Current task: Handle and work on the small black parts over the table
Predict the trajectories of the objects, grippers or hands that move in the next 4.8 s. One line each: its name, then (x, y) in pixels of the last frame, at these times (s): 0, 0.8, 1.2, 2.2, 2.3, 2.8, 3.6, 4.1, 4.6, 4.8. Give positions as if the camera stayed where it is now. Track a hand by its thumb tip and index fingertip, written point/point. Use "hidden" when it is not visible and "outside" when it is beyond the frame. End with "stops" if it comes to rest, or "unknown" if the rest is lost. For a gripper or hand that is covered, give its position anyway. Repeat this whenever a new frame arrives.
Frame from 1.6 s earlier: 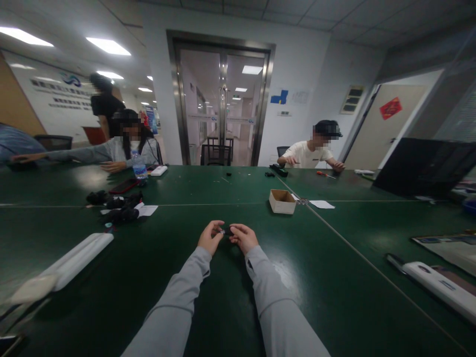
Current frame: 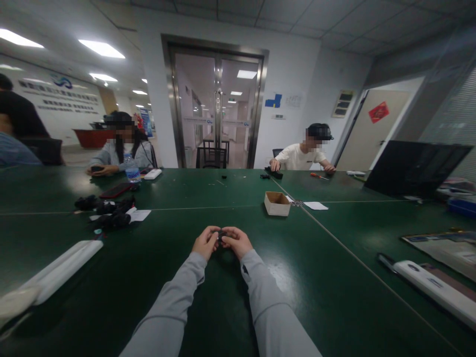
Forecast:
left hand: (219, 232)/(220, 230) (216, 231)/(219, 229) (215, 231)/(219, 229) (214, 229)/(214, 243) (214, 229)/(214, 244) (215, 231)/(216, 228) (215, 231)/(217, 231) (218, 235)/(218, 232) stops

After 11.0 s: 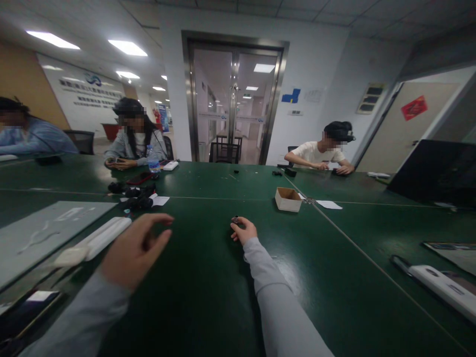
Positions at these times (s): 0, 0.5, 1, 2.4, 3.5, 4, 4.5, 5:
left hand: (184, 232)/(185, 220) (231, 223)/(233, 216) (226, 223)/(223, 220) (224, 218)/(223, 226) (223, 220)/(221, 215) (224, 221)/(221, 214) stops

